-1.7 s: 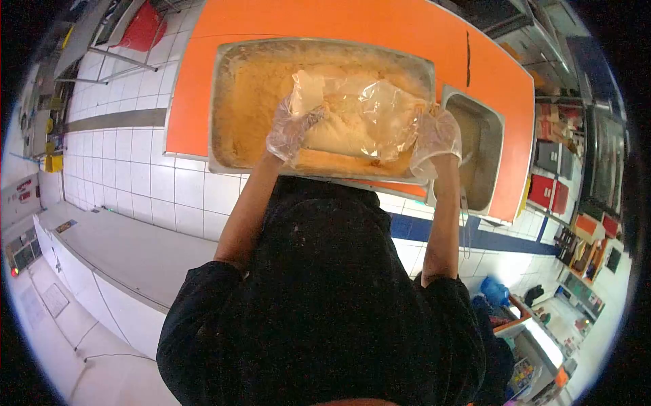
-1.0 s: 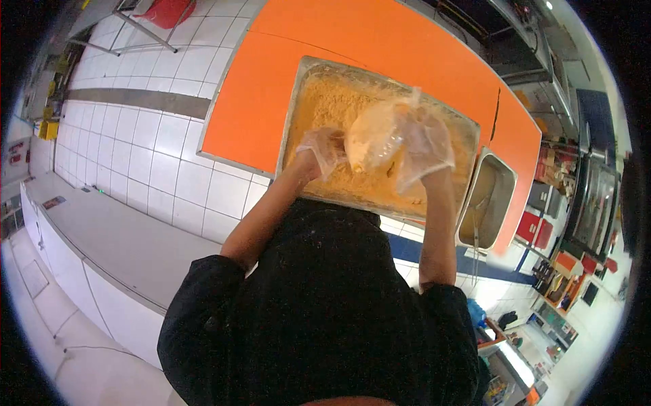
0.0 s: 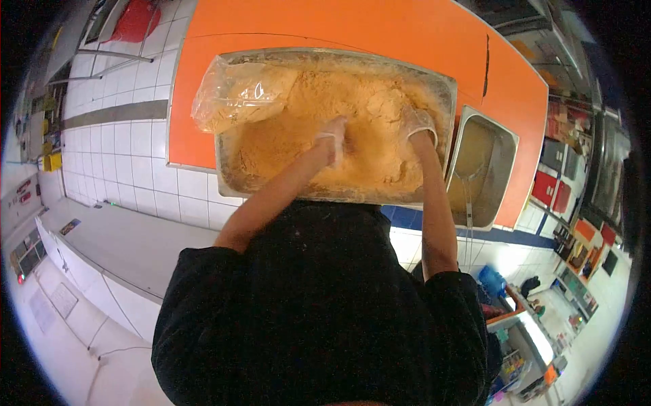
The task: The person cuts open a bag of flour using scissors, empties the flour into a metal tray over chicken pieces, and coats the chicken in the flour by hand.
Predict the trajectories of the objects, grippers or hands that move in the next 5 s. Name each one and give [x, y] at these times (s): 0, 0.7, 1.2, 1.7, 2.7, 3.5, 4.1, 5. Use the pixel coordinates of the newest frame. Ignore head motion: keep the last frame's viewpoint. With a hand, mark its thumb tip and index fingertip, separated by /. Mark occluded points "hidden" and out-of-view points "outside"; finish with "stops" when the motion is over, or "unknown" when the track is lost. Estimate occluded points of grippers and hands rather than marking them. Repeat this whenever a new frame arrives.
left hand: [344, 114]/[346, 121] [317, 108]/[326, 120] [334, 136]/[338, 128] [324, 105]/[306, 89] [352, 128]/[358, 132] [327, 137]/[331, 136] [306, 136]/[315, 132] [315, 139]/[317, 122]
right hand: [401, 113]/[407, 109] [378, 100]/[382, 99] [390, 126]/[404, 120] [403, 104]/[414, 109] [393, 139]/[392, 126] [390, 148]/[388, 138] [389, 155]/[384, 142] [368, 150]/[370, 141]

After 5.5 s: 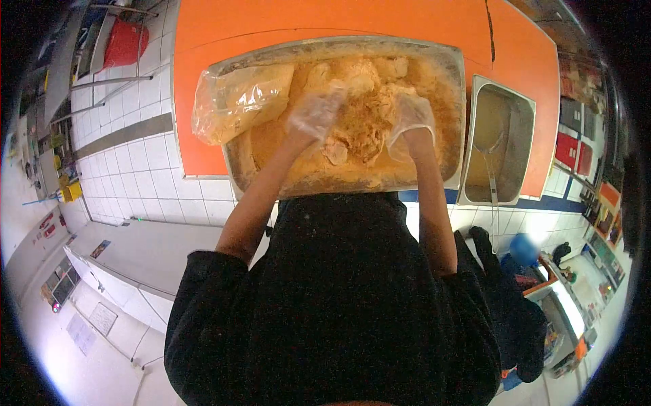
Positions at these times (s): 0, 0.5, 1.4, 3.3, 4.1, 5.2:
flour-coated chicken piece: hidden hidden hidden [347, 98] [351, 93] [335, 76]
left hand: [334, 103]/[332, 84] [339, 76]/[344, 72] [315, 110]/[325, 93] [349, 99]/[344, 89] [330, 79]/[343, 81] [341, 97]/[335, 88]
right hand: [397, 102]/[402, 97] [390, 93]/[389, 89] [396, 122]/[403, 104] [367, 95]/[374, 89] [368, 76]/[375, 69] [371, 84]/[371, 78]

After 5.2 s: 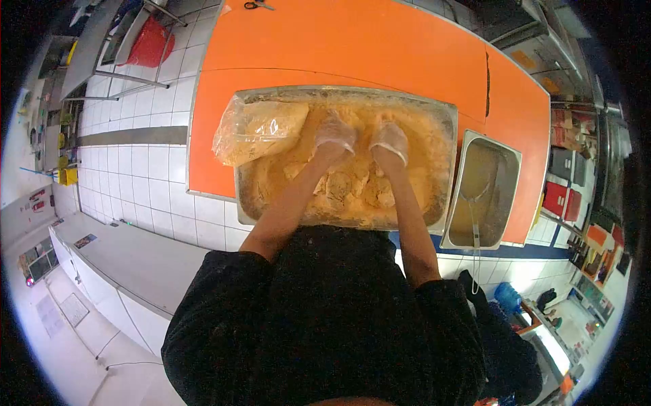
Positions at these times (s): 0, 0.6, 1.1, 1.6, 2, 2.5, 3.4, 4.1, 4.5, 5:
flour-coated chicken piece: [343, 122] [399, 125] [409, 132] stops
flour-coated chicken piece: hidden hidden hidden [332, 125] [340, 130] [327, 129] [326, 124] [298, 155] [316, 155] [341, 139]
left hand: [346, 142]/[342, 133] [388, 126]/[390, 118] [335, 152]/[338, 131] [340, 130]/[339, 116] [334, 137]/[329, 132] [311, 124]/[315, 115] [319, 127]/[318, 108] [282, 140]/[286, 131] [307, 129]/[314, 125] [336, 136]/[336, 127]
right hand: [375, 133]/[375, 127] [361, 175]/[362, 168] [368, 151]/[380, 140] [385, 132]/[375, 125] [383, 134]/[385, 128] [340, 159]/[344, 157] [335, 151]/[338, 144] [320, 153]/[324, 152] [344, 141]/[345, 141] [362, 121]/[357, 123]

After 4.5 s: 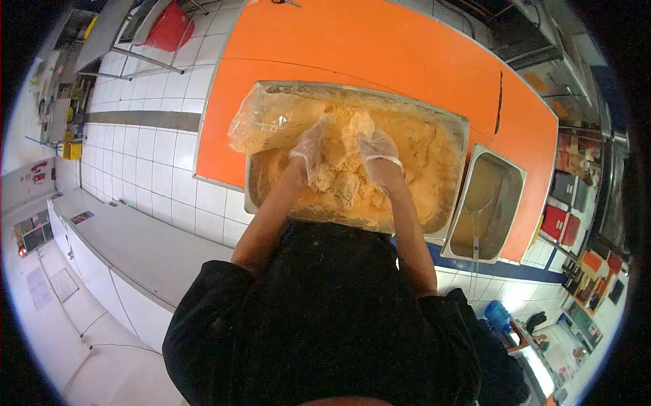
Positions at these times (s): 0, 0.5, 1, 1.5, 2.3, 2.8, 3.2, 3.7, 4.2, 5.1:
flour-coated chicken piece: [333, 150] [360, 138] [353, 145] [311, 164] [347, 143] [403, 142] [418, 154] stops
flour-coated chicken piece: hidden hidden hidden hidden hidden hidden [343, 117] [352, 120] [356, 127] [358, 133]
flour-coated chicken piece: [323, 179] [323, 179] [323, 179] [323, 179] [323, 179] [323, 179] [323, 179] [323, 179] [310, 188] [320, 181]
flour-coated chicken piece: [385, 199] [385, 199] [385, 199] [385, 199] [385, 199] [385, 199] [385, 199] [385, 199] [367, 196] [371, 186]
left hand: [323, 126]/[330, 123] [350, 136]/[351, 128] [340, 133]/[345, 126] [298, 149]/[305, 144] [328, 121]/[339, 121] [383, 134]/[383, 120] [352, 146]/[352, 132] [354, 125]/[352, 113] [331, 167]/[330, 160] [346, 145]/[336, 132]
right hand: [360, 141]/[360, 141] [379, 123]/[372, 125] [369, 128]/[373, 121] [318, 143]/[320, 131] [365, 146]/[365, 134] [391, 180]/[394, 176] [390, 155]/[391, 153] [367, 150]/[374, 150] [365, 180]/[374, 183] [396, 136]/[388, 125]

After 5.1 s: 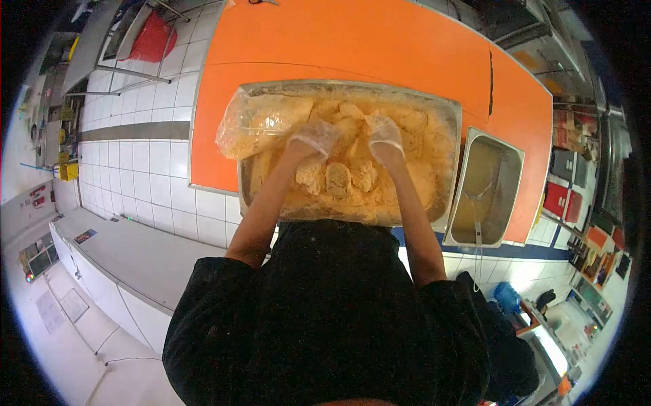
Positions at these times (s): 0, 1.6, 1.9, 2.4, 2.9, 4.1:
flour-coated chicken piece: [348, 127] hidden [386, 123] [370, 119] [369, 121] [367, 125]
left hand: [337, 140]/[326, 127] [319, 128]/[321, 123] [321, 116]/[327, 116] [330, 130]/[325, 120] [332, 153]/[324, 147] [341, 136]/[329, 121]
right hand: [386, 126]/[378, 116] [359, 149]/[357, 140] [379, 126]/[373, 124] [369, 130]/[368, 130] [363, 172]/[368, 168] [366, 145]/[368, 141]

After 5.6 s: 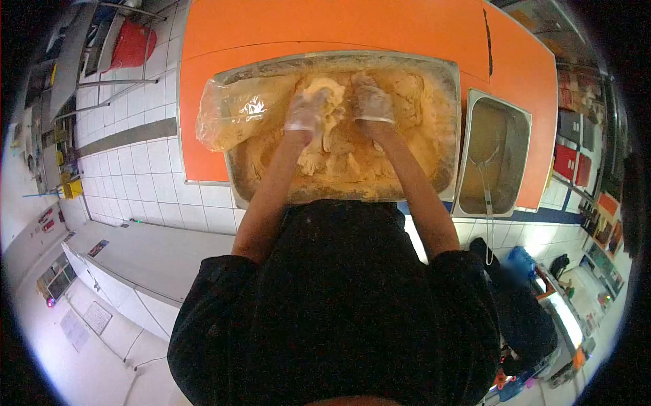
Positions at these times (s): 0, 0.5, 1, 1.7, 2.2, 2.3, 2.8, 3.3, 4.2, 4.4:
flour-coated chicken piece: [323, 96] [313, 113] [343, 109] [316, 113] hidden hidden hidden hidden hidden hidden
left hand: [315, 91]/[326, 88] [286, 101]/[292, 99] [337, 112]/[342, 100] [326, 120]/[317, 114] [300, 107]/[317, 108] [297, 111]/[312, 111] [278, 157]/[276, 144] [275, 157]/[272, 142] [328, 121]/[330, 109] [325, 127]/[330, 115]
right hand: [358, 107]/[361, 97] [359, 149]/[360, 141] [393, 110]/[390, 105] [356, 116]/[357, 106] [328, 116]/[329, 105] [326, 107]/[327, 95] [288, 126]/[290, 119] [286, 138]/[291, 129] [352, 107]/[349, 104] [346, 111]/[350, 103]

